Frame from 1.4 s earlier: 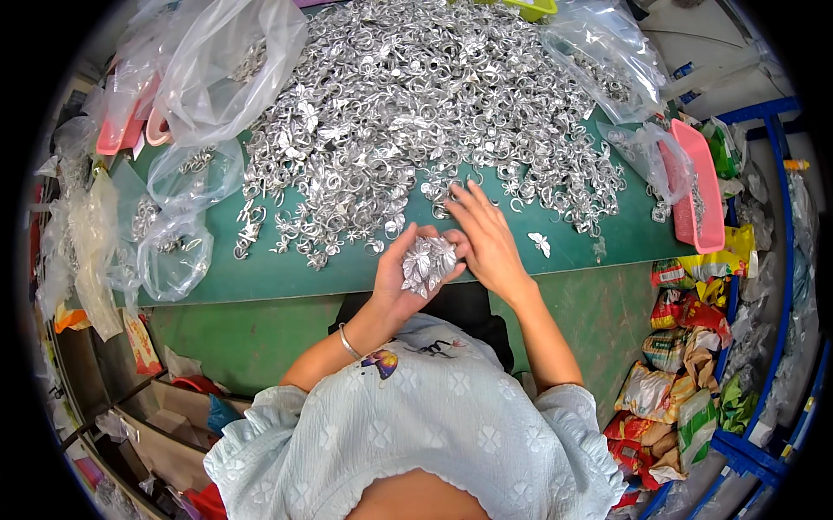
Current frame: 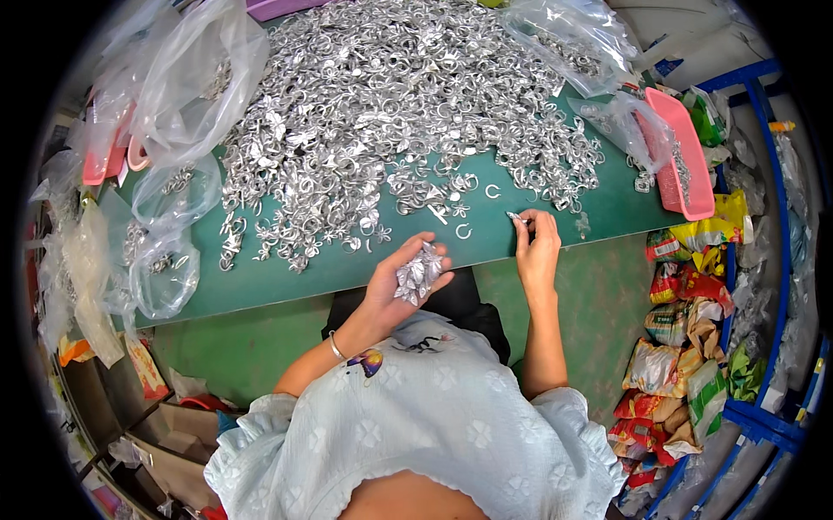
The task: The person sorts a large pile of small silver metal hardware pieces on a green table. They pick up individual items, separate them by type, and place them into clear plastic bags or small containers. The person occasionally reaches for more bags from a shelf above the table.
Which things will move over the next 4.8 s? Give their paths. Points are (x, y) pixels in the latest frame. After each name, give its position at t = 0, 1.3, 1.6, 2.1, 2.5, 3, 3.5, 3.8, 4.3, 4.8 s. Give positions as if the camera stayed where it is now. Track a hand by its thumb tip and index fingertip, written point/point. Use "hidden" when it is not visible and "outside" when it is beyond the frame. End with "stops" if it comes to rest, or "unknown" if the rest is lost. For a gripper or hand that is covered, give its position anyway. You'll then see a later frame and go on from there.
bunch of silver butterfly-shaped pieces: (418, 274) (370, 270) (374, 270) (374, 272) (378, 269) (379, 269) (383, 257) (392, 246) stops
silver butterfly-shaped piece: (518, 218) (374, 234) hidden hidden hidden hidden hidden hidden hidden hidden
silver butterfly-shaped piece: hidden hidden hidden hidden (428, 151) (429, 155) (409, 179) (403, 194) (409, 198) (425, 185)
left hand: (415, 243)/(429, 235) (355, 249)/(371, 221) (357, 248)/(379, 230) (359, 249)/(381, 226) (364, 247)/(385, 225) (364, 244)/(382, 221) (374, 229)/(386, 210) (384, 214)/(391, 207) (385, 216)/(394, 212) (374, 212)/(390, 198)
right hand: (514, 225)/(521, 215) (384, 233)/(387, 223) (386, 178)/(397, 177) (414, 155)/(414, 148) (430, 155)/(429, 148) (427, 157)/(426, 151) (407, 182)/(412, 181) (399, 198)/(407, 196) (408, 201)/(407, 189) (423, 189)/(430, 166)

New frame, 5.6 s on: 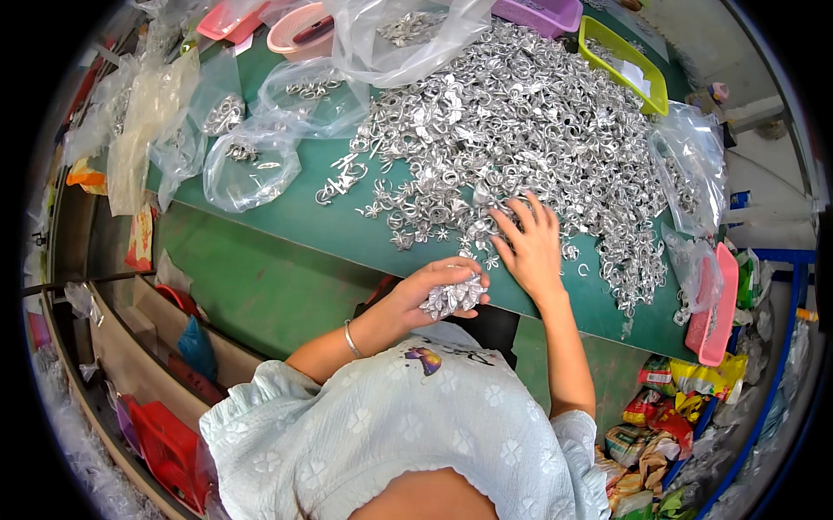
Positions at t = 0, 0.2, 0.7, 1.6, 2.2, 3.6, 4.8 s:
bunch of silver butterfly-shaped pieces: (453, 296) (444, 297) (439, 297) (432, 305) (427, 299) (421, 278) (420, 265)
left hand: (464, 269)/(477, 269) (456, 275)/(470, 269) (450, 277)/(463, 269) (443, 285)/(456, 281) (438, 278)/(451, 274) (415, 251)/(434, 238) (411, 241)/(431, 224)
right hand: (494, 238)/(494, 213) (529, 238)/(529, 218) (529, 225)/(532, 216) (490, 232)/(489, 218) (479, 216)/(473, 207) (450, 194)/(460, 195) (466, 172)/(467, 169)

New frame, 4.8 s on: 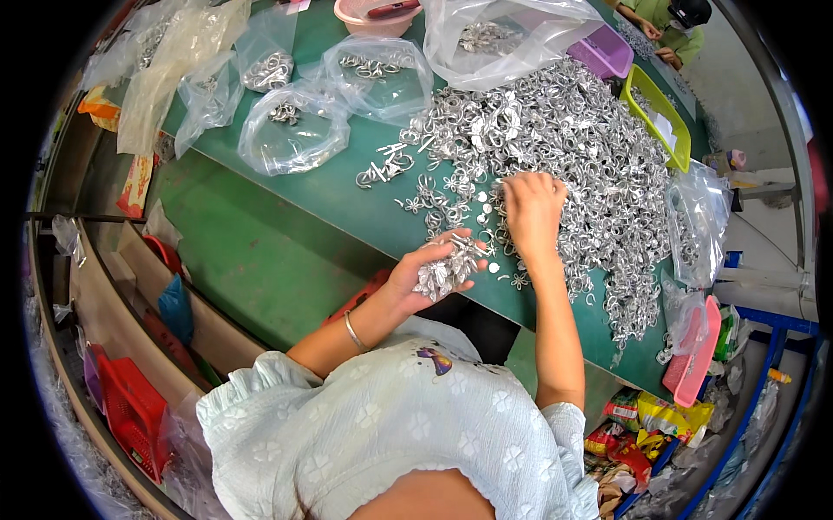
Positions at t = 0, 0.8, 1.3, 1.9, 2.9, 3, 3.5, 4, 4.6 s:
bunch of silver butterfly-shaped pieces: (449, 269) (454, 269) (453, 194) hidden hidden hidden hidden hidden hidden
left hand: (446, 244)/(466, 231) (442, 240)/(463, 232) (444, 163)/(458, 150) (507, 34)/(497, 23) (403, 200)/(412, 192) (403, 198)/(411, 188) (420, 210)/(433, 193) (513, 217)/(532, 191) (447, 195)/(460, 182)
right hand: (508, 189)/(509, 186) (508, 206)/(515, 200) (506, 227)/(515, 217) (512, 223)/(519, 208) (468, 239)/(479, 221) (462, 240)/(473, 222) (527, 250)/(536, 243) (580, 252)/(593, 250) (483, 251)/(514, 221)

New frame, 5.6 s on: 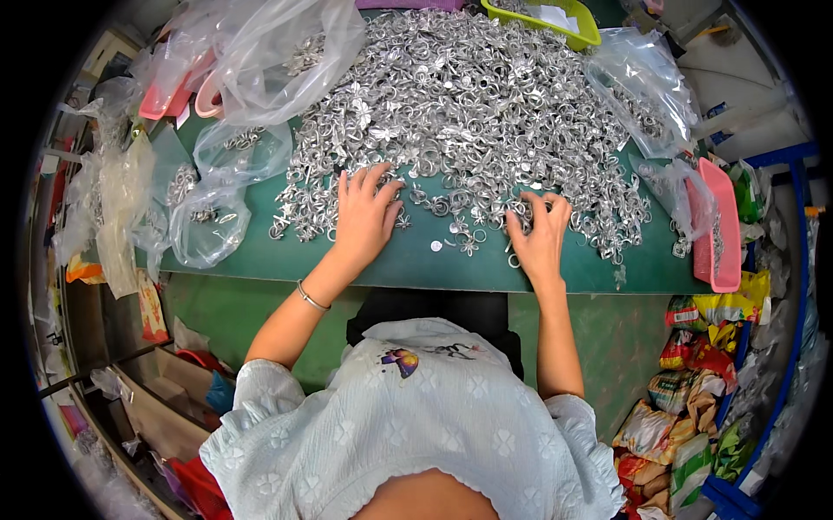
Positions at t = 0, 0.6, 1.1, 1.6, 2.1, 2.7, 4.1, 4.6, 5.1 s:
left hand: (395, 204)/(399, 189) (445, 221)/(461, 186) (418, 226)/(441, 210) (480, 238)/(502, 215) (426, 202)/(438, 176) (453, 226)/(466, 200) (495, 230)/(496, 224) (495, 234)/(500, 219) (493, 234)/(501, 232)
right hand: (510, 214)/(524, 196) (469, 216)/(473, 189) (698, 194)/(699, 191) (633, 206)/(637, 198) (561, 206)/(568, 199) (540, 198)/(544, 194) (512, 233)/(511, 217) (519, 233)/(519, 227) (517, 234)/(513, 224)

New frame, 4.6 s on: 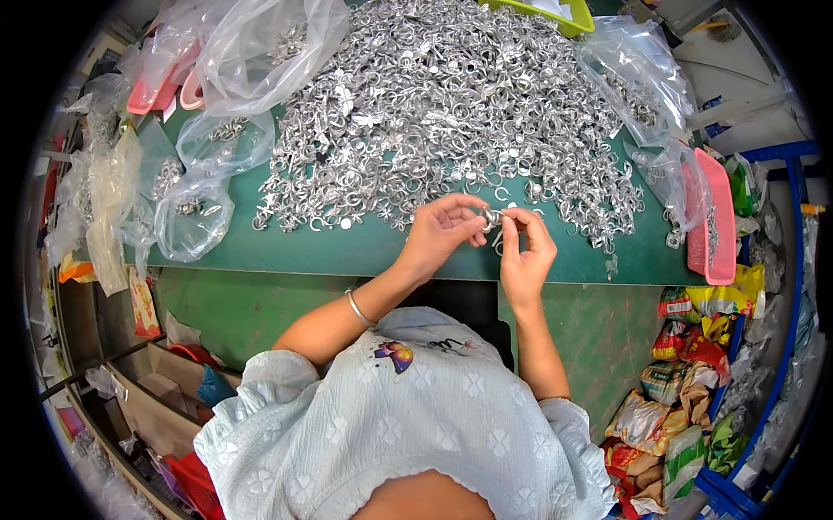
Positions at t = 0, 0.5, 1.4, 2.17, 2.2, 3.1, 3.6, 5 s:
small bunch of silver rings: (491, 220) (491, 223) (492, 229) (462, 196) (455, 191) (469, 231) (470, 241) hidden
cluster of silver open rings: hidden hidden hidden (506, 236) (506, 236) (515, 230) (498, 245) (511, 219)
left hand: (481, 222)/(486, 207) (479, 223)/(487, 221) (481, 236)/(484, 224) (452, 201)/(455, 194) (448, 198)/(450, 190) (468, 237)/(486, 216) (485, 256)/(494, 227) (463, 240)/(475, 232)
right hand: (505, 221)/(506, 215) (504, 222)/(500, 213) (501, 229)/(509, 234) (531, 216)/(530, 210) (532, 223)/(534, 212) (525, 234)/(525, 229) (508, 244)/(506, 239) (520, 206)/(512, 198)

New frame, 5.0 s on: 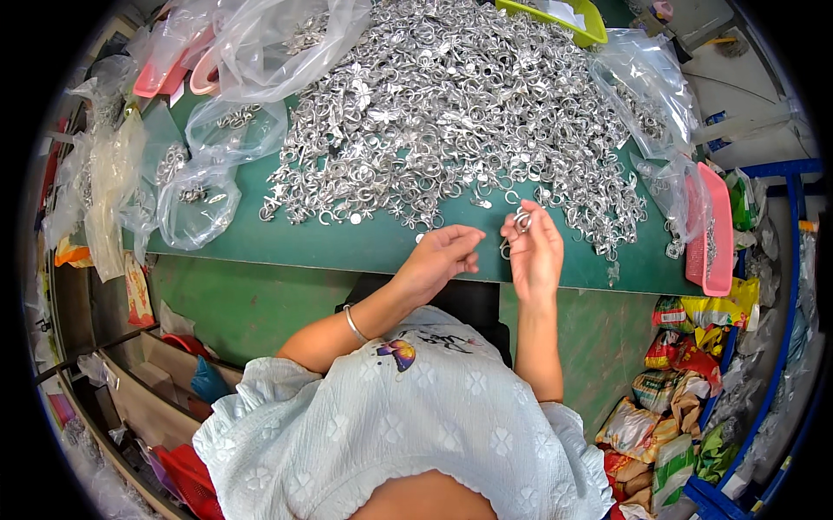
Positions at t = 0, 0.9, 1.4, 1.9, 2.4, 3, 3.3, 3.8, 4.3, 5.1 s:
small bunch of silver rings: hidden (451, 257) (447, 257) (445, 252) (441, 274) (439, 255) (440, 257) (440, 271) (437, 266) (433, 236)
cluster of silver open rings: (521, 222) (514, 225) (506, 235) (499, 246) hidden hidden hidden (501, 218) (516, 216) (503, 253)
silver ring with round face: hidden hidden hidden hidden hidden hidden hidden hidden (503, 187) (475, 222)
left hand: (473, 241)/(484, 233) (466, 241)/(482, 231) (457, 241)/(474, 231) (444, 222)/(472, 224) (459, 245)/(473, 239) (430, 217)/(464, 241) (422, 207)/(460, 244) (455, 251)/(470, 249) (450, 248)/(463, 245) (463, 230)/(462, 214)
right hand: (530, 210)/(522, 202) (516, 212)/(497, 203) (479, 192)/(487, 194) (478, 229)/(474, 232) (475, 187)/(477, 185) (474, 204)/(472, 205) (442, 250)/(437, 237) (493, 181)/(486, 184) (511, 183)/(501, 190) (494, 221)/(482, 227)

